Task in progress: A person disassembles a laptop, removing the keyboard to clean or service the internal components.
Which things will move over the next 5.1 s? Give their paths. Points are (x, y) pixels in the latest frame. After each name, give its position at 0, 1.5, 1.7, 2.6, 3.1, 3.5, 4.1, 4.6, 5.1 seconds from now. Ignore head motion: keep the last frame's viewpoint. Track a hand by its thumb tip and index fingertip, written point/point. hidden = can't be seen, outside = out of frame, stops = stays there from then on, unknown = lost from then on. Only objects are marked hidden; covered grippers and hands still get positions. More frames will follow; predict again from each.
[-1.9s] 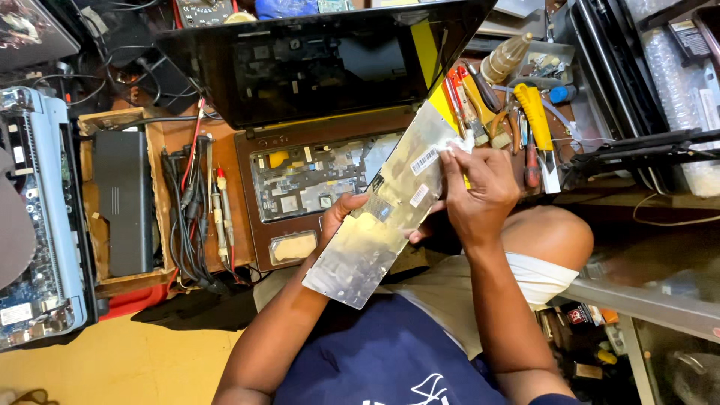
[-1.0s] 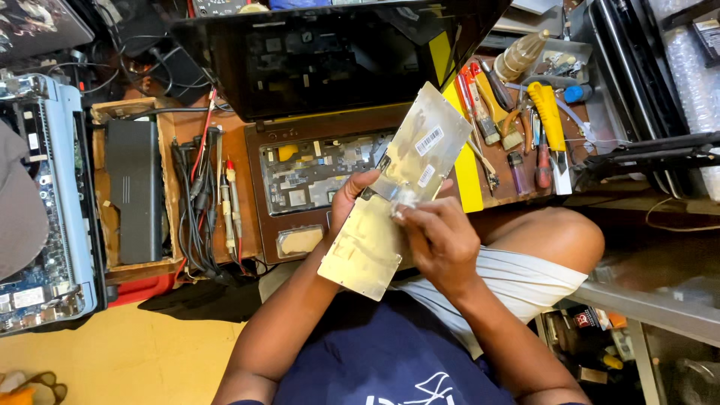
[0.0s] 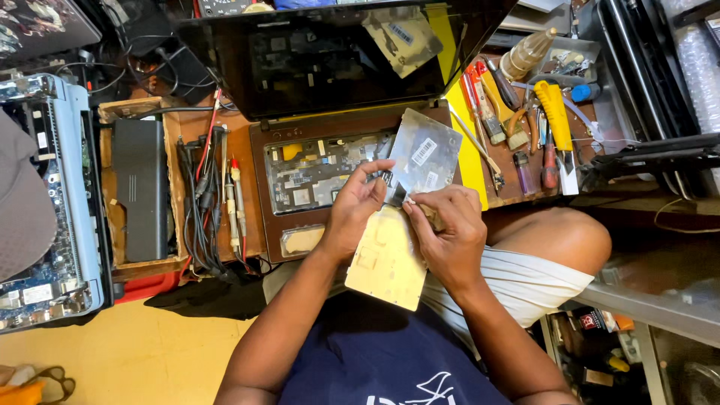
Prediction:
laptop keyboard with silver metal back: (405, 208) (404, 189) (404, 193) (401, 200) (402, 198) (407, 194) (412, 190) (412, 187) (431, 190)
crumpled white tissue: (409, 200) (387, 204) (405, 178) (392, 172) (399, 181) (376, 220) (405, 218) (380, 235) (496, 146)
left hand: (383, 183)/(390, 159) (381, 175)/(377, 175) (383, 175)/(378, 174) (378, 175)/(380, 169) (378, 175)/(380, 169) (378, 175)/(379, 169) (380, 171)/(379, 167) (401, 184)/(387, 166) (409, 179)/(413, 162)
right hand: (408, 202)/(411, 194) (390, 207)/(387, 211) (406, 181)/(407, 179) (396, 169)/(397, 168) (399, 184)/(399, 183) (377, 223)/(375, 227) (408, 227)/(406, 226) (378, 243)/(376, 241) (500, 151)/(510, 142)

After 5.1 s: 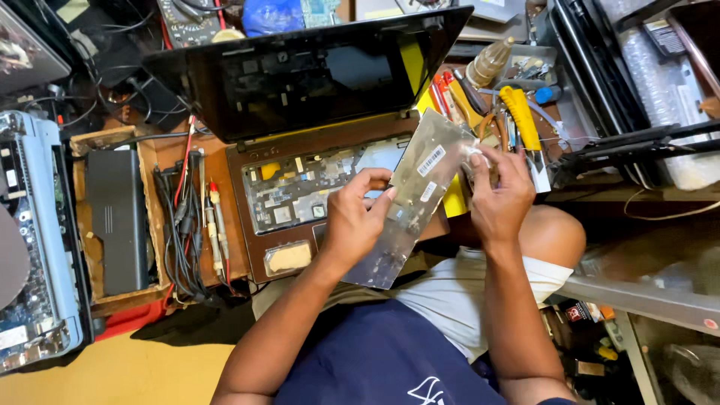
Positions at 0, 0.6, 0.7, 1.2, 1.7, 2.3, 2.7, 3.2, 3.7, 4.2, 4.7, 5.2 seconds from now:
laptop keyboard with silver metal back: (408, 200) (554, 141) (565, 81) outside outside outside stops
left hand: (388, 191)/(391, 173) (422, 162)/(455, 147) (422, 166)/(456, 157) (361, 196)/(378, 187) (303, 198)/(314, 186) (239, 196)/(234, 177) (238, 197)/(239, 178) (248, 196)/(252, 174) (245, 200)/(231, 163) (253, 211)/(246, 179) (297, 193)/(296, 181) (310, 178)/(297, 185)
right hand: (472, 158)/(481, 149) (535, 143)/(524, 134) (548, 78)/(530, 71) outside outside/(471, 9) (385, 181)/(384, 158) (370, 200)/(365, 180) (373, 199)/(368, 183) (373, 203)/(366, 200) (376, 197)/(371, 183) stops

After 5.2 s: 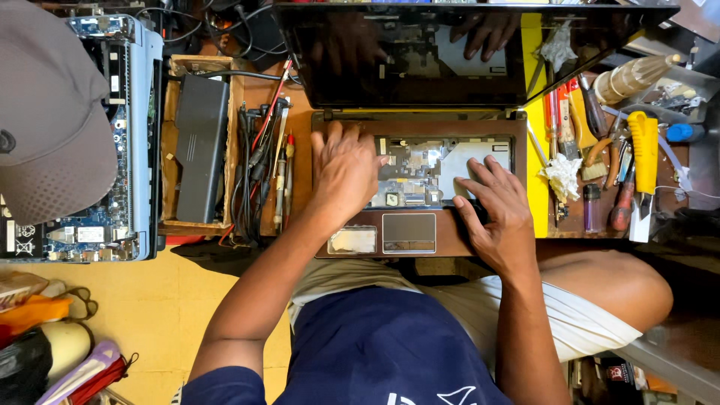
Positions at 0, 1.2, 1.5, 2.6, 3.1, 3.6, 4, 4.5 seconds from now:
crumpled white tissue: (562, 177) (562, 177) (562, 177) (572, 161) (469, 175) (492, 174) stops
left hand: (386, 157)/(369, 161) (371, 156)/(365, 155) (369, 158)/(366, 161) (352, 142)/(365, 156) (341, 137)/(356, 149) (416, 166)/(408, 178) (448, 179)/(444, 205) (431, 187)/(453, 191)
right hand: (455, 198)/(455, 180) (454, 198)/(455, 182) (453, 199)/(455, 182) (574, 171)/(574, 157) (474, 180)/(474, 174) (421, 196)/(429, 178) (445, 193)/(451, 188) (622, 147)/(604, 153)

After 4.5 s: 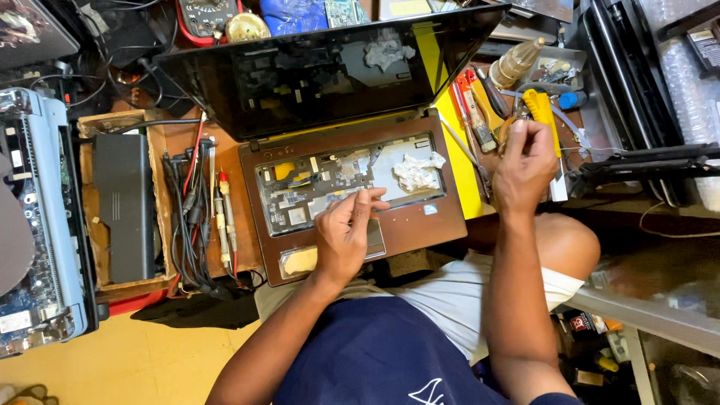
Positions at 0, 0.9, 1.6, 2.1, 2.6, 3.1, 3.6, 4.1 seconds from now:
crumpled white tissue: (417, 171) (417, 171) (384, 179) (386, 164) (381, 164) (346, 164) (323, 201) (296, 206)
thin black cable with white connector: hidden hidden (284, 157) (260, 162) (248, 165) (250, 166) (249, 166) (241, 168)
left hand: (363, 193)/(386, 192) (337, 201)/(356, 214) (288, 166)/(295, 170) (261, 165)/(269, 163) (244, 169)/(258, 166) (247, 169)/(261, 166) (246, 167)/(260, 165) (238, 168)/(255, 163)
right hand: (519, 123)/(509, 131) (499, 113)/(493, 116) (386, 180)/(387, 179) (393, 171)/(394, 173) (389, 173)/(391, 171) (351, 176)/(350, 180) (333, 208)/(331, 206) (306, 209)/(303, 211)

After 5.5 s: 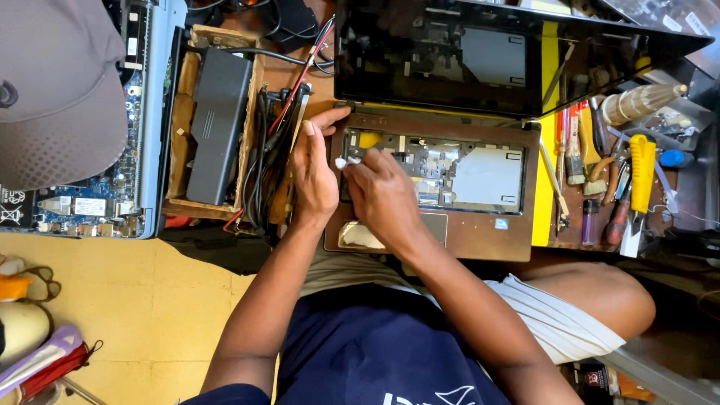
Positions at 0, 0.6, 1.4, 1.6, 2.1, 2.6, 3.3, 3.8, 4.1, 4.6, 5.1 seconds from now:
crumpled white tissue: (345, 162) (523, 173) (538, 177) (542, 183) (576, 199) stops
yellow paintbrush with red tip: (588, 144) (588, 144) (592, 146) (595, 153) (702, 162) (539, 194) (465, 146) (470, 160) (397, 170) (485, 187) (405, 236)
left hand: (310, 124)/(346, 112) (409, 171)/(380, 123) (488, 207)/(492, 173) (520, 196)/(535, 165) (553, 205)/(577, 182) (491, 212)/(500, 202) (395, 193)/(367, 155) (411, 174)/(382, 136) (388, 195)/(356, 152) (360, 182)/(340, 145) (332, 185)/(332, 151)
right hand: (350, 169)/(349, 173) (543, 169)/(547, 163) (584, 182)/(611, 176) (592, 181)/(619, 179) (700, 219)/(706, 211) (525, 204)/(533, 180) (438, 133)/(446, 133) (466, 156)/(471, 156) (390, 169)/(391, 164) (486, 180)/(488, 185) (396, 225)/(405, 226)

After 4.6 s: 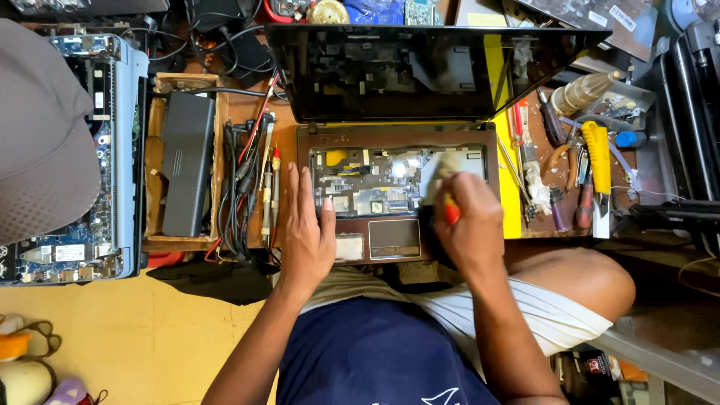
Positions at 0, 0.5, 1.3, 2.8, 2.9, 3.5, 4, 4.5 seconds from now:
yellow paintbrush with red tip: (444, 189) (372, 245) (343, 219) (373, 166) (362, 178) (418, 175) (534, 184) (497, 151)
left hand: (327, 200)/(305, 168) (300, 205)/(298, 174) (250, 211)/(279, 174) (275, 208)/(291, 174) (275, 209)/(291, 174) (276, 208)/(292, 174) (306, 198)/(303, 167) (316, 194)/(307, 164)
right hand: (444, 183)/(446, 187) (363, 236)/(371, 236) (331, 220)/(335, 215) (351, 166)/(353, 164) (347, 171)/(350, 170) (389, 170)/(393, 174) (515, 158)/(521, 159) (472, 146)/(472, 153)

